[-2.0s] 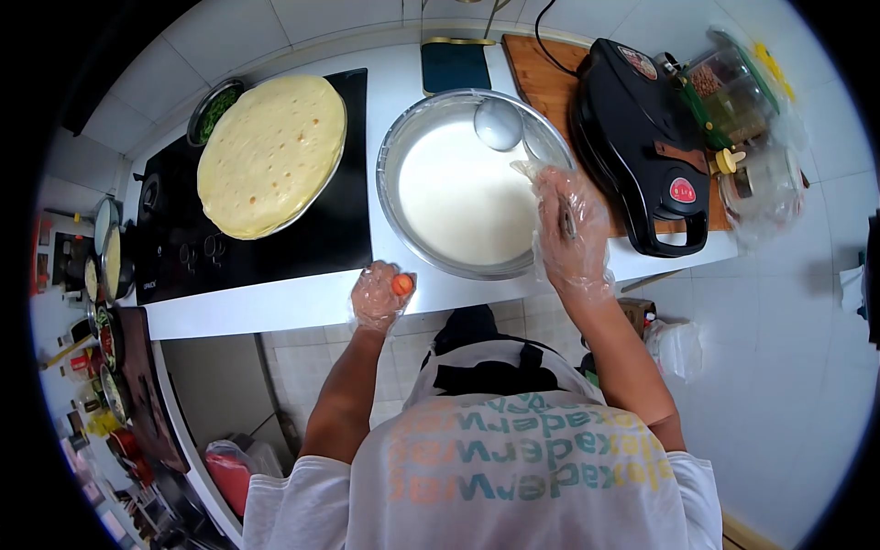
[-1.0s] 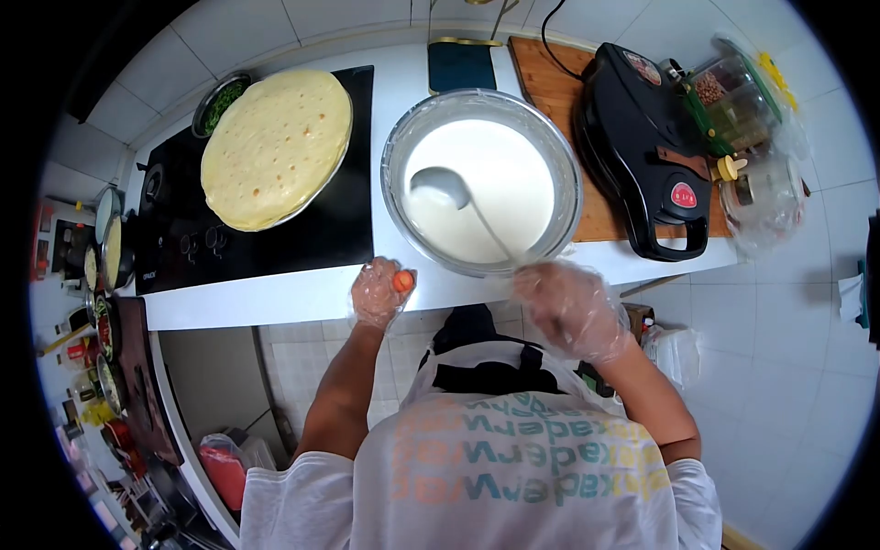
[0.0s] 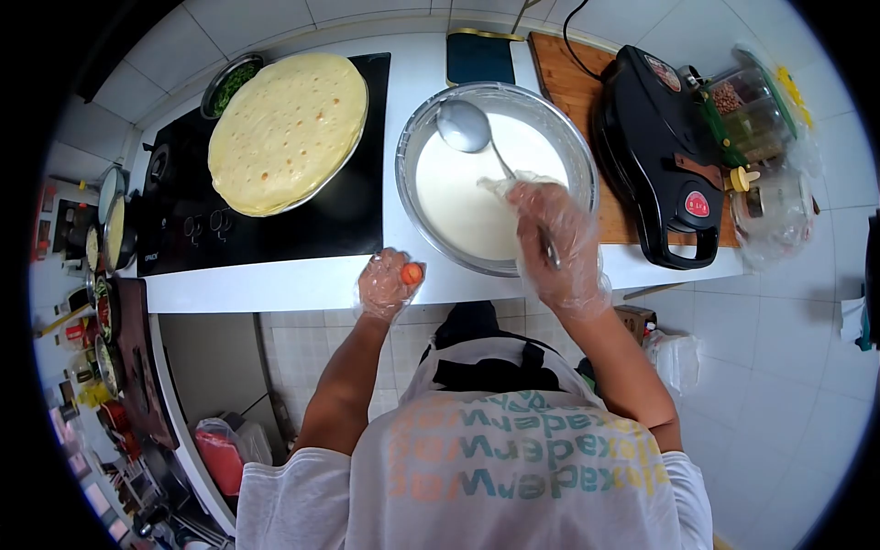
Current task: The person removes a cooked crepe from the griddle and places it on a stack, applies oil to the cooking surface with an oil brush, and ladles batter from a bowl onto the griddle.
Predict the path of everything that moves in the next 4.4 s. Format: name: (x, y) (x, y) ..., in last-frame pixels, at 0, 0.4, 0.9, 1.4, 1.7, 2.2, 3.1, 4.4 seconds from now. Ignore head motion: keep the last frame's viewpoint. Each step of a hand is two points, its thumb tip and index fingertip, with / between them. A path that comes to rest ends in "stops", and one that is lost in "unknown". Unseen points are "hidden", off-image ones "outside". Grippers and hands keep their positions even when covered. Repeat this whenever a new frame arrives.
metal ladle: (506, 169) (493, 241) (546, 184) (537, 153) (530, 163) (527, 164) (538, 197) (606, 262)
right hand: (532, 219)/(516, 195) (531, 325)/(517, 308) (577, 236)/(571, 217) (558, 200)/(558, 178) (563, 208)/(554, 192) (540, 217)/(536, 192) (567, 256)/(559, 234) (652, 324)/(645, 307)

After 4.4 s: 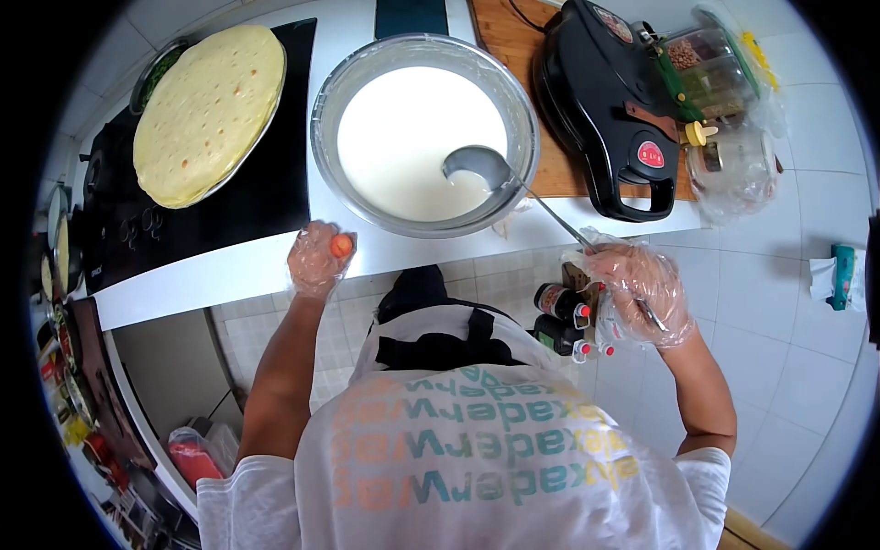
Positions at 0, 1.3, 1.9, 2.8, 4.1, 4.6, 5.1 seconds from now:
metal ladle: (550, 214) (531, 189) (530, 123) (418, 127) (454, 165) (433, 180) (433, 180)
right hand: (608, 284)/(599, 264) (582, 266)/(575, 245) (568, 157)/(560, 144) (437, 177)/(407, 140) (504, 224)/(504, 204) (521, 315)/(529, 273) (608, 324)/(613, 317)

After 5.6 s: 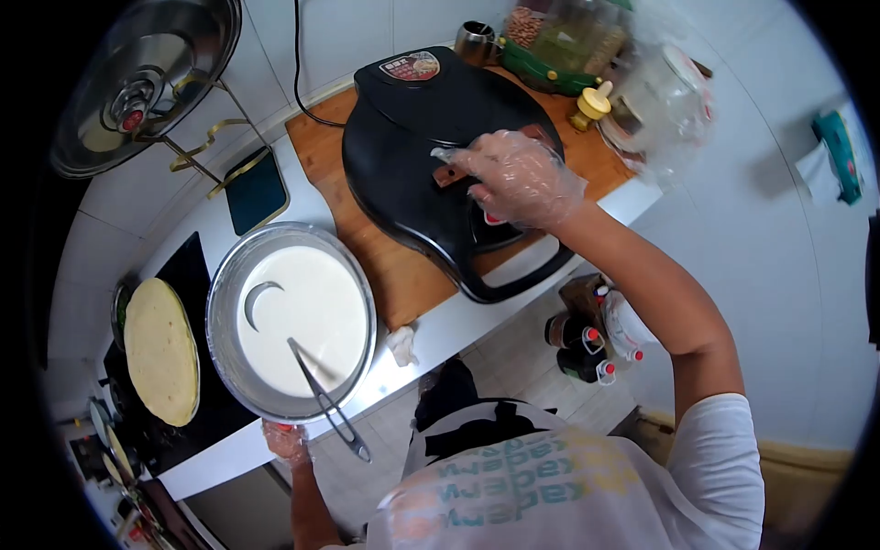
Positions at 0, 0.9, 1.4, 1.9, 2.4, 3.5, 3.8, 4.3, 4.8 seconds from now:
small red tomato piece: (285, 428) (556, 384) hidden hidden hidden (535, 333) (472, 334) (455, 330) (457, 345)
wooden spatula: (484, 158) (575, 156) (567, 163) stops
black electric griddle lid: (443, 158) (443, 158) (443, 158) (443, 158) (443, 158) (463, 157) (468, 152) (448, 15) outside
left hand: (296, 420)/(273, 412) (588, 339)/(575, 354) (791, 289)/(791, 271) (796, 333)/(794, 298) (803, 420)/(808, 363) (563, 350)/(536, 309) (474, 340)/(472, 324) (450, 336)/(453, 321) (465, 347)/(451, 333)
right hand: (481, 183)/(459, 160) (597, 179)/(583, 166) (608, 187)/(591, 181) (589, 256)/(575, 252) (568, 258)/(562, 257) (566, 260)/(560, 256) (577, 257)/(567, 248) outside outside

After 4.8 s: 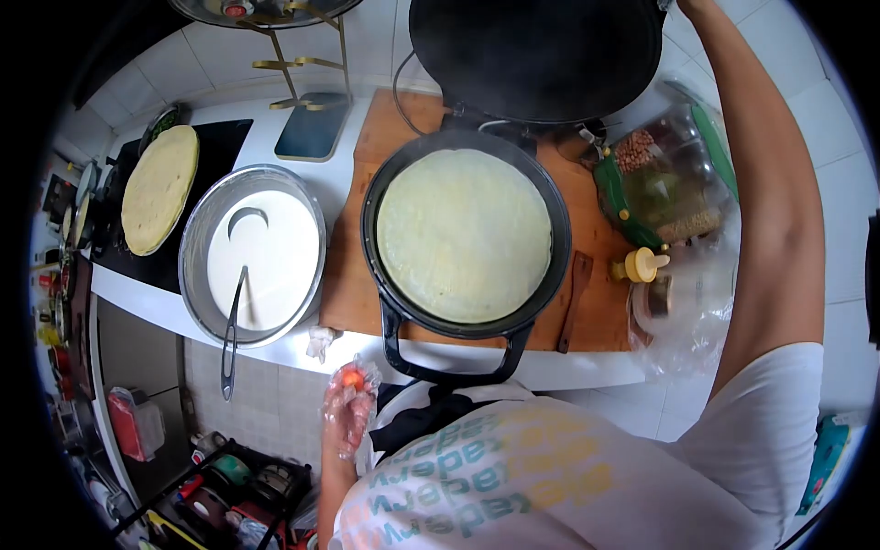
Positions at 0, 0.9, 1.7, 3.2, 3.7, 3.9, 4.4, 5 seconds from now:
small red tomato piece: (352, 378) (370, 388) (357, 333) (351, 300) stops
wooden spatula: (573, 298) (573, 298) (568, 300) (555, 293) (583, 296) (587, 296) (572, 293) (577, 299)
black electric griddle lid: (536, 48) (531, 123) stops
left hand: (350, 386)/(352, 367) (368, 372)/(368, 371) (364, 338)/(364, 330) (386, 352)/(384, 337) (504, 308)/(502, 295) (506, 292)/(505, 281) (461, 269)/(464, 255) (511, 296)/(502, 288)
right hand: outside (574, 340)/(590, 316) (569, 321)/(575, 320) (583, 298)/(582, 289) (601, 320)/(596, 294) (610, 317)/(601, 296) (600, 312)/(589, 291) (600, 322)/(589, 297)

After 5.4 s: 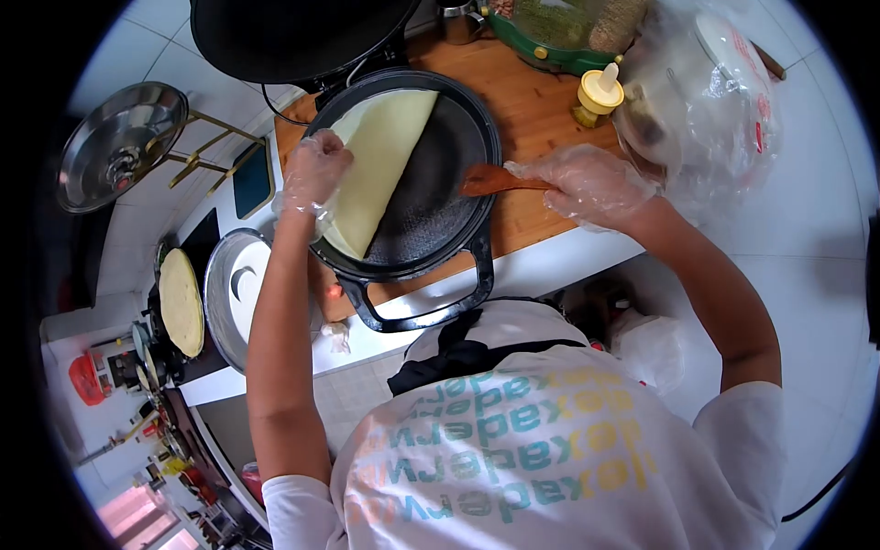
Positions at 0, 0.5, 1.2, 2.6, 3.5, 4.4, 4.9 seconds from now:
wooden spatula: (520, 180) (493, 205) (486, 210) hidden hidden (141, 291) (478, 252)
thin pale crepe: (374, 165) (379, 177) (378, 175) (368, 177) (164, 254) (184, 301) (184, 301)
left hand: (347, 154)/(339, 152) (471, 228)/(462, 209) (470, 136)/(470, 129) (391, 317)/(374, 301) (289, 456)/(286, 449) (264, 425)/(265, 421) (321, 400)/(322, 395)
right hand: (556, 193)/(525, 167) (510, 232)/(507, 214) (495, 233)/(497, 217) (437, 208)/(426, 205) (151, 292)/(158, 296) (187, 281)/(188, 255) (544, 283)/(568, 262)

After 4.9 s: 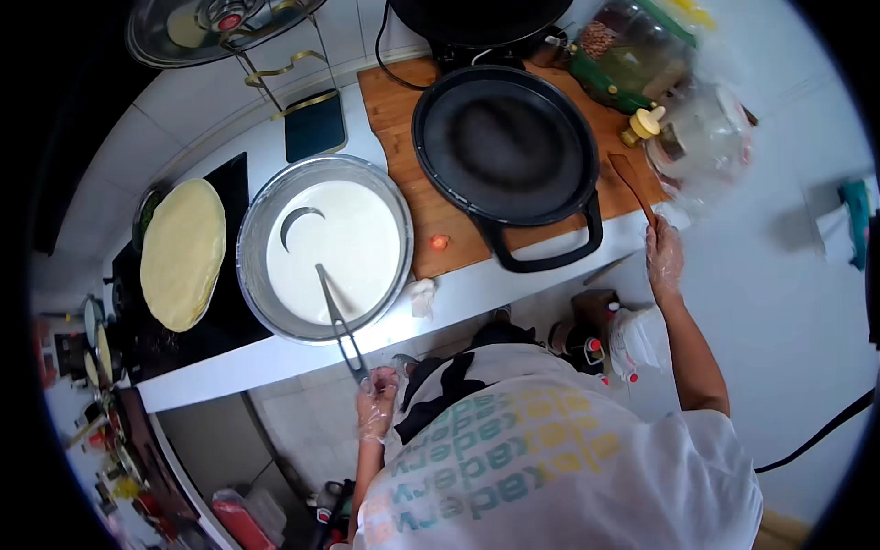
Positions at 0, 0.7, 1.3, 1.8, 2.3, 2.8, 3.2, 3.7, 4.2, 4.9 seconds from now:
wooden spatula: (637, 192) (612, 161) (619, 177) (619, 177) (619, 177) (619, 177) hidden hidden hidden hidden
crumpled white tissue: (422, 296) (422, 296) (422, 296) (445, 290) (532, 246) (412, 142) (497, 262) (422, 138) (557, 234) (589, 186)
left hand: (394, 378)/(391, 374) (464, 255)/(460, 255) (433, 326)/(415, 317) (454, 306)/(450, 307) (540, 272)/(530, 249) (474, 313)/(462, 301) (477, 314)/(466, 302) (487, 353)/(476, 346) (484, 346)/(474, 337) (493, 340)/(484, 329)
right hand: (652, 227)/(659, 217) (621, 190)/(623, 165) (645, 175)/(641, 163) (626, 204)/(618, 191) (550, 247)/(533, 234) (419, 130)/(405, 131) (495, 242)/(483, 250) (424, 128)/(408, 124) (559, 223)/(558, 226) (605, 180)/(594, 178)

